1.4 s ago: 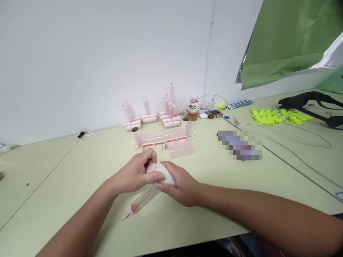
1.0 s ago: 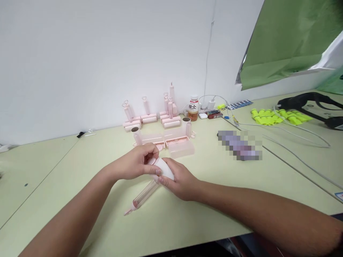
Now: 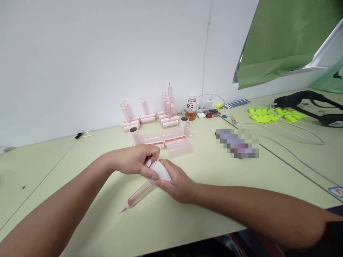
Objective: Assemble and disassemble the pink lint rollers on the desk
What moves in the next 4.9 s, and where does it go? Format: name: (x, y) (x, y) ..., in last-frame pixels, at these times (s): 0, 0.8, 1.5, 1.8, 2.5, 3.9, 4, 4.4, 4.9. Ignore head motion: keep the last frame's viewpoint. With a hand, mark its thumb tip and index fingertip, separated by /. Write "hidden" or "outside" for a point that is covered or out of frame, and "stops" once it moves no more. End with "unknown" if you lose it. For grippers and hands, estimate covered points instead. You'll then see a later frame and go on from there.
white adhesive roll: (161, 171) (162, 168) (165, 168) (166, 170) (166, 166) (153, 162) (153, 162) (148, 156) (152, 161)
pink roller frame: (152, 173) (135, 189) (129, 193) stops
clear pink roller handle: (140, 193) (121, 187) hidden hidden hidden hidden hidden hidden hidden
pink handle cap with loop: (124, 208) hidden hidden (101, 187) stops
pink round end cap: hidden (152, 166) (154, 167) (154, 170) (152, 165) hidden hidden hidden (181, 165)
pink round end cap: hidden hidden hidden hidden hidden (166, 172) (168, 173) (172, 173) (180, 171)
left hand: (156, 179)/(149, 163) (139, 168)/(141, 172) (150, 167)/(154, 161) (152, 173)/(158, 168) (151, 172)/(157, 162) (146, 158)/(142, 149) (147, 159)/(143, 150) (141, 155)/(135, 147) (146, 158)/(141, 149)
right hand: (155, 182)/(155, 171) (160, 178)/(156, 162) (164, 178)/(158, 164) (164, 179)/(157, 167) (163, 176)/(160, 163) (168, 168)/(161, 170) (170, 171)/(160, 168) (172, 176)/(171, 175) (195, 170)/(187, 169)

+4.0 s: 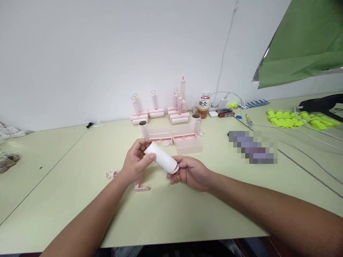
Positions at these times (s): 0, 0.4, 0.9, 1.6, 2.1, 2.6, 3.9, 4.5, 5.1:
white adhesive roll: (161, 157) (156, 150) (160, 155) (162, 156) (162, 157) (163, 157) (207, 136) (205, 136) (204, 136)
pink round end cap: hidden hidden (189, 163) (187, 163) (187, 163) (187, 163) (181, 155) hidden hidden
pink round end cap: (175, 169) (179, 170) (187, 169) (198, 168) (198, 163) hidden (193, 157) stops
left hand: (156, 153)/(151, 144) (150, 148)/(143, 140) (155, 152)/(149, 143) (156, 153)/(151, 144) (156, 154)/(152, 144) (158, 156)/(155, 144) (213, 182)/(199, 160) (199, 155)/(195, 142) (189, 147)/(186, 141)
right hand: (177, 167)/(167, 163) (178, 173)/(177, 171) (203, 170)/(194, 167) (204, 166)/(198, 168) (201, 165)/(193, 164) unknown

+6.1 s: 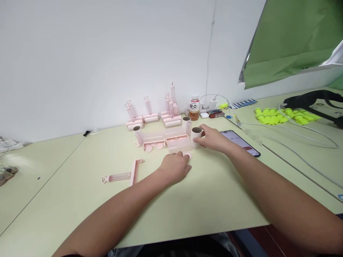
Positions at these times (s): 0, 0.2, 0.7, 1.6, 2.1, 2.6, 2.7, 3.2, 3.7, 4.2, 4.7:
pink roller frame: (135, 173) (135, 173) (134, 175) (167, 188) (171, 184) (172, 176) (168, 169) (177, 161) (185, 156) (183, 153) (183, 153)
clear pink roller handle: (120, 177) (120, 177) (127, 172) (136, 170) (143, 167) (147, 178) (142, 174) (164, 170) (173, 165) (170, 161) (168, 159)
pink round end cap: hidden (177, 158) (177, 158) (177, 158) (177, 158) (177, 158) (176, 158) (177, 174) (182, 161) (180, 157) hidden
pink round end cap: (188, 156) (187, 156) (187, 156) (187, 156) (187, 156) (188, 163) (188, 164) (190, 171) (192, 158) (190, 155) hidden
left hand: (189, 165)/(186, 161) (174, 154)/(175, 151) (130, 179)/(129, 176) (169, 199)/(165, 185) (154, 171)/(155, 171) (160, 191)/(155, 188) (157, 183)/(153, 182) (170, 174)/(166, 176) (175, 170)/(172, 169) (170, 164)/(171, 165) (168, 161)/(175, 157)
right hand: (194, 140)/(197, 134) (194, 136)/(197, 126) (191, 136)/(190, 133) (164, 188)/(171, 196) (169, 184)/(183, 182) unknown

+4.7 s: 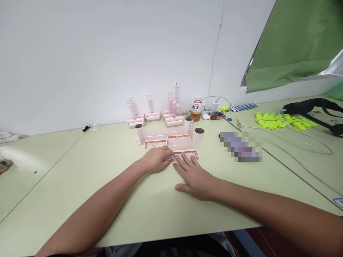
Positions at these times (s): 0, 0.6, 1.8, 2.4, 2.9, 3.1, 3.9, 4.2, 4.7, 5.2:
clear pink roller handle: (170, 158) (170, 157) (157, 166) (169, 168) (172, 171) (172, 171) (174, 166) (178, 167) (200, 136) (199, 136)
pink handle cap with loop: hidden hidden (177, 182) (203, 149) (205, 147) (203, 145) (201, 144) stops
left hand: (169, 160)/(176, 156) (169, 161)/(174, 151) (158, 153)/(165, 170) (177, 166)/(174, 178) (181, 171)/(177, 182) (182, 171)/(177, 182) (184, 175)/(176, 177) (186, 178)/(181, 174) (181, 175)/(179, 172) (182, 175)/(180, 174)
right hand: (175, 188)/(174, 164) (178, 185)/(173, 161) (175, 191)/(183, 193) (202, 152)/(211, 152) (204, 151)/(209, 150) (203, 147)/(207, 148) (194, 144)/(194, 142) (181, 166)/(178, 161) (195, 135)/(195, 130) (194, 136)/(194, 132)

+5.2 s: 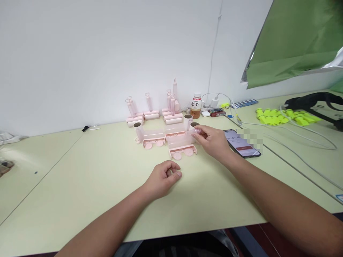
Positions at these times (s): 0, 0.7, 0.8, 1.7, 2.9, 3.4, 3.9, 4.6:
translucent pink roller cover: (135, 123) (135, 123) (135, 123) (135, 123) (135, 123) (135, 123) (135, 123) (184, 115)
pink roller frame with handle: (133, 115) (133, 115) (133, 115) (133, 115) (133, 115) (133, 115) (145, 115) (163, 116)
left hand: (181, 173)/(179, 172) (181, 174)/(179, 173) (181, 173)/(179, 173) (182, 174)/(180, 173) (162, 146)/(161, 145) (143, 104)/(142, 90) (149, 103)/(149, 97) (125, 109)/(113, 111)
right hand: (194, 133)/(193, 129) (201, 134)/(200, 134) (199, 134)/(199, 135) (195, 136)/(198, 138) (203, 130)/(201, 129) (187, 151)/(184, 153) (185, 151)/(182, 153) (183, 143)/(184, 120)

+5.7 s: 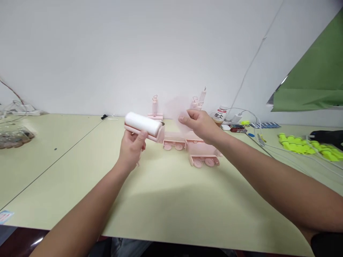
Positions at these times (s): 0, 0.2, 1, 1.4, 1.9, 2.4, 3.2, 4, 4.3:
translucent pink roller cover: (178, 114) (170, 141) (175, 147) hidden hidden hidden hidden (177, 144) (177, 144)
pink roller frame with handle: (140, 133) (135, 130) (144, 137) (159, 149) (178, 165) (184, 164) (184, 170) (181, 177) (181, 182)
white adhesive roll: (143, 123) (135, 121) (147, 128) (167, 143) (196, 162) (204, 156) (195, 144) (180, 157) (176, 160)
left hand: (147, 130)/(141, 132) (140, 125)/(137, 134) (151, 132)/(145, 140) (169, 149)/(162, 151) (189, 153)/(187, 148) (192, 158)/(184, 151) (191, 135)/(187, 132) (179, 157)/(165, 152) (175, 156)/(163, 154)
right hand: (177, 119)/(179, 124) (172, 150)/(174, 141) (177, 152)/(174, 144) (184, 147)/(177, 143) (189, 174)/(187, 158) (197, 167)/(198, 153) (200, 159)/(198, 144) (194, 162)/(186, 150) (192, 162)/(183, 154)

